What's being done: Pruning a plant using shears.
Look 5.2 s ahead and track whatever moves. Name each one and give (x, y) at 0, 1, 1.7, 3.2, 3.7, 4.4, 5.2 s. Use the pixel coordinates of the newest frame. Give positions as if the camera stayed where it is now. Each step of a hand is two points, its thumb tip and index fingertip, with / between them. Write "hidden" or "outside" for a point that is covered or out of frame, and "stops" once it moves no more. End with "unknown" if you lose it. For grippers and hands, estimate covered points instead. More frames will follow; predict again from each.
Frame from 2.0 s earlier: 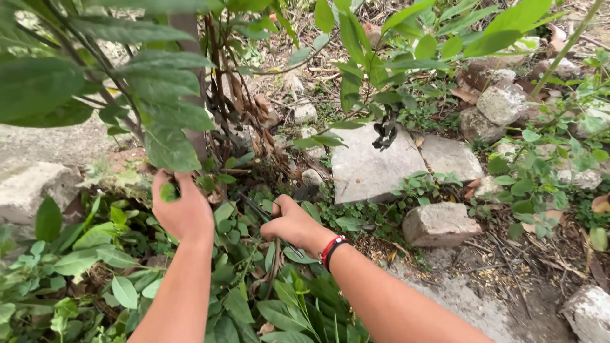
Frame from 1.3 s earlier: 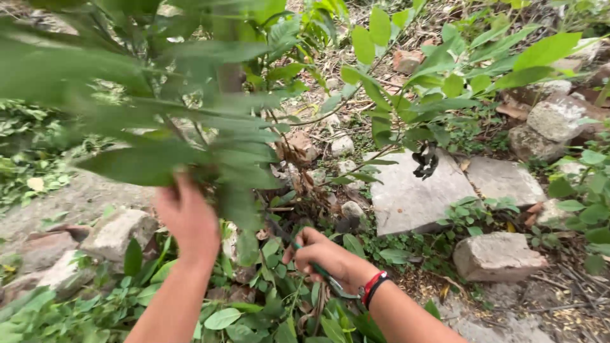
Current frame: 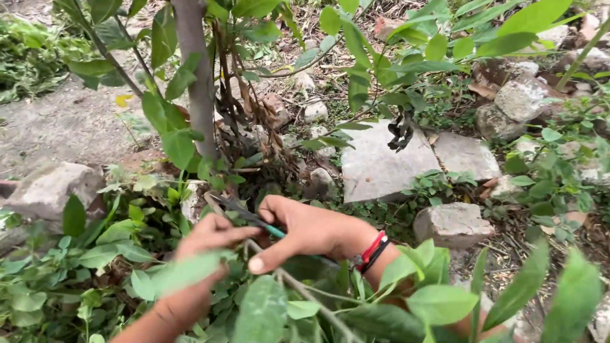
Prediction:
black pruning shears with green handle: (257, 222) (272, 235) (246, 244) (281, 202) (329, 215) (307, 246) (296, 254)
long leafy branch: (329, 310) (357, 309) outside (288, 333) (343, 324) (360, 300) (367, 339)
left hand: (225, 264)/(248, 231) (212, 195)/(221, 200) (217, 206)/(222, 214) (245, 224)/(248, 223) (264, 224)/(262, 216) (264, 209)/(260, 197) (259, 226)/(261, 207)
right hand: (256, 272)/(267, 229) (277, 255)/(290, 236) (247, 275)/(262, 238) (293, 183)/(293, 180) (323, 224)/(316, 233) (311, 279)/(290, 250) (304, 282)/(275, 259)

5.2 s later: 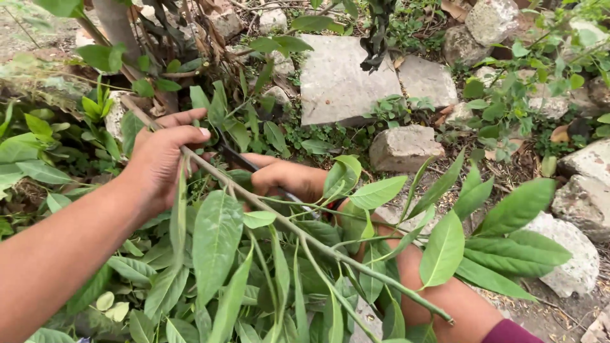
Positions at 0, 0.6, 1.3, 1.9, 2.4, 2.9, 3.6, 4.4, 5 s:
black pruning shears with green handle: (248, 165) (274, 164) (257, 159) (253, 155) (246, 149) (288, 118) (243, 148) (231, 97) (229, 85)
long leafy branch: (319, 245) (300, 242) (294, 252) (302, 242) (303, 238) (299, 235) (307, 241) (313, 228) (296, 213)
left hand: (203, 133)/(205, 114) (203, 129)/(201, 107) (201, 131)/(198, 110) (203, 124)/(200, 109) (199, 126)/(200, 132) (180, 107)/(187, 117) (194, 121)/(197, 124) (186, 106)/(189, 136) (159, 109)/(175, 120)
right hand: (255, 191)/(224, 172) (291, 179)/(260, 171) (271, 195)/(226, 162) (254, 184)/(232, 168) (262, 174)/(237, 159) (316, 137)/(302, 128) (266, 173)/(264, 150) (201, 138)/(196, 123) (205, 122)/(230, 100)

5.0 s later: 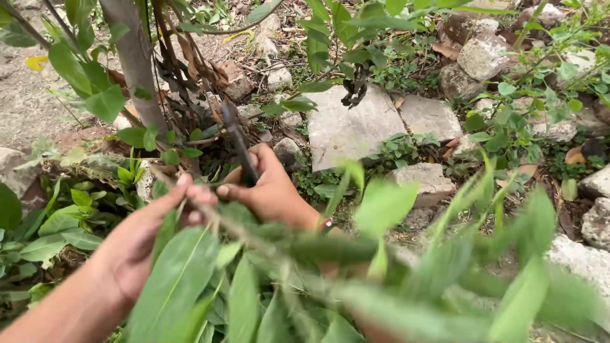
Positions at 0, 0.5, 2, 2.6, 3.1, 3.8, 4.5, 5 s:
black pruning shears with green handle: (242, 152) (234, 179) (284, 202) (275, 175) (266, 260) (257, 245) (231, 232) (225, 227)
long leafy branch: (310, 267) (278, 331) outside outside outside (255, 339) (270, 332) (288, 309)
left hand: (183, 182)/(196, 190) (195, 201)/(191, 202) (179, 232)/(187, 217) (183, 224)/(189, 209) (190, 225)/(193, 203) (184, 220)/(194, 195) (190, 221)/(197, 194) (191, 212)/(198, 186)
right hand: (222, 187)/(243, 165) (243, 208)/(237, 183) (278, 227)/(282, 216) (308, 208)/(293, 196) (317, 255)/(291, 273) (295, 245)/(285, 257) (245, 234)/(239, 246) (240, 237)/(238, 245)

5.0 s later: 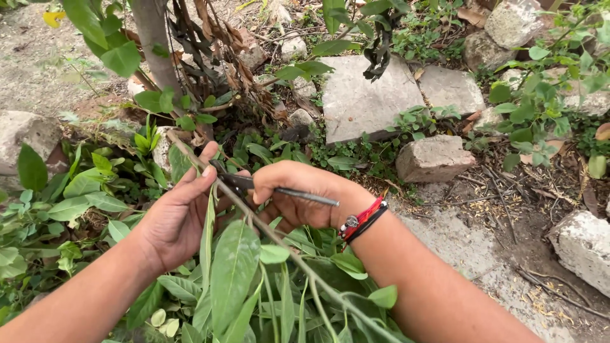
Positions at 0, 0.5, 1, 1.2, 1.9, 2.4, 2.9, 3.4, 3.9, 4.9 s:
black pruning shears with green handle: (244, 184) (245, 182) (243, 181) (242, 181) (235, 180) (235, 184) (358, 109) (287, 93) (224, 125) (250, 60)
long leafy branch: (305, 269) (299, 272) (298, 271) (300, 270) (302, 269) (301, 271) (331, 239) (361, 190) (377, 182) (360, 157)
left hand: (209, 169)/(215, 145) (207, 166)/(249, 155) (208, 169)/(240, 150) (210, 171)/(237, 145) (209, 169)/(226, 126) (206, 168)/(227, 129) (212, 157)/(241, 141) (222, 134)/(222, 134) (226, 130)/(239, 115) (204, 108)/(238, 101)
right hand: (259, 195)/(257, 203) (257, 195)/(244, 211) (255, 187)/(243, 206) (254, 189)/(245, 201) (242, 192)/(243, 192) (241, 198)/(233, 192) (354, 107)/(346, 99) (272, 136)/(300, 105) (260, 150)/(251, 110) (232, 93)/(263, 62)

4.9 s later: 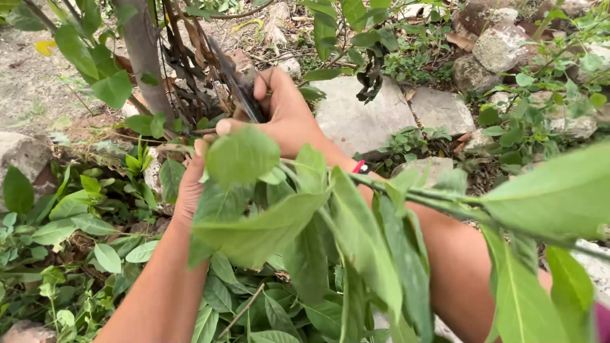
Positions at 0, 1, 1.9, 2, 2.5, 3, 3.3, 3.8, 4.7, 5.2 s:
black pruning shears with green handle: (243, 95) (401, 47) (335, 105) (338, 110) (336, 109) (339, 105) (341, 112) (331, 152) (337, 134) (330, 135)
long leafy branch: (348, 186) (383, 103) (362, 98) (367, 106) (368, 95) (363, 87) (364, 79) (355, 68) (376, 101) (364, 96)
left hand: (199, 141)/(232, 132) (265, 111)/(252, 118) (283, 108)/(275, 114) (284, 115)/(287, 132) (326, 91)/(317, 92) (316, 89)/(321, 89) (322, 81)/(320, 84) (320, 70)/(320, 58) (339, 105)/(332, 99) (320, 107)/(320, 97)
right hand: (226, 126)/(256, 96) (399, 75)/(410, 33) (332, 120)/(351, 106) (331, 124)/(348, 111) (330, 110)/(345, 101) (334, 119)/(347, 109) (331, 132)/(347, 115) (313, 164)/(329, 153) (322, 151)/(337, 134) (318, 157)/(339, 137)

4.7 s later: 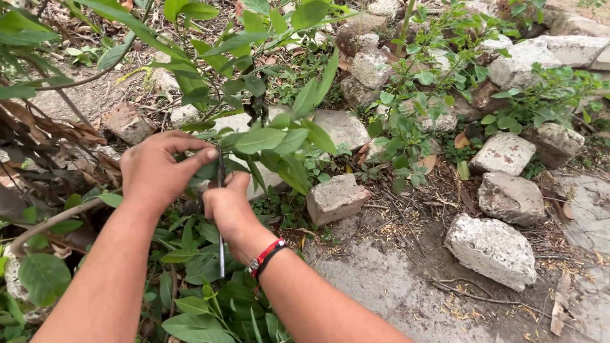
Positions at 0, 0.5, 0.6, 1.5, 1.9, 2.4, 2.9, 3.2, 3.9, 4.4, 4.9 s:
black pruning shears with green handle: (220, 181) (213, 183) (212, 187) (211, 188) (210, 189) (214, 189) (213, 188) (212, 188) (212, 188) (242, 205) (255, 254)
left hand: (212, 153)/(204, 147) (195, 158)/(194, 146) (196, 156)/(194, 145) (198, 155)/(191, 151) (204, 162)/(194, 154) (202, 162)/(193, 158) (201, 154)/(192, 159) (199, 156)/(197, 159) (199, 159)/(194, 157) (197, 156)/(190, 155) (192, 172)/(196, 154)
right hand: (206, 203)/(223, 180) (203, 211)/(225, 182) (200, 213)/(225, 185) (202, 202)/(221, 176) (203, 204)/(206, 189) (204, 201)/(214, 189) (207, 201)/(213, 187) (207, 202)/(213, 189) (207, 205)/(208, 192) (240, 211)/(234, 192) (249, 239)/(256, 245)

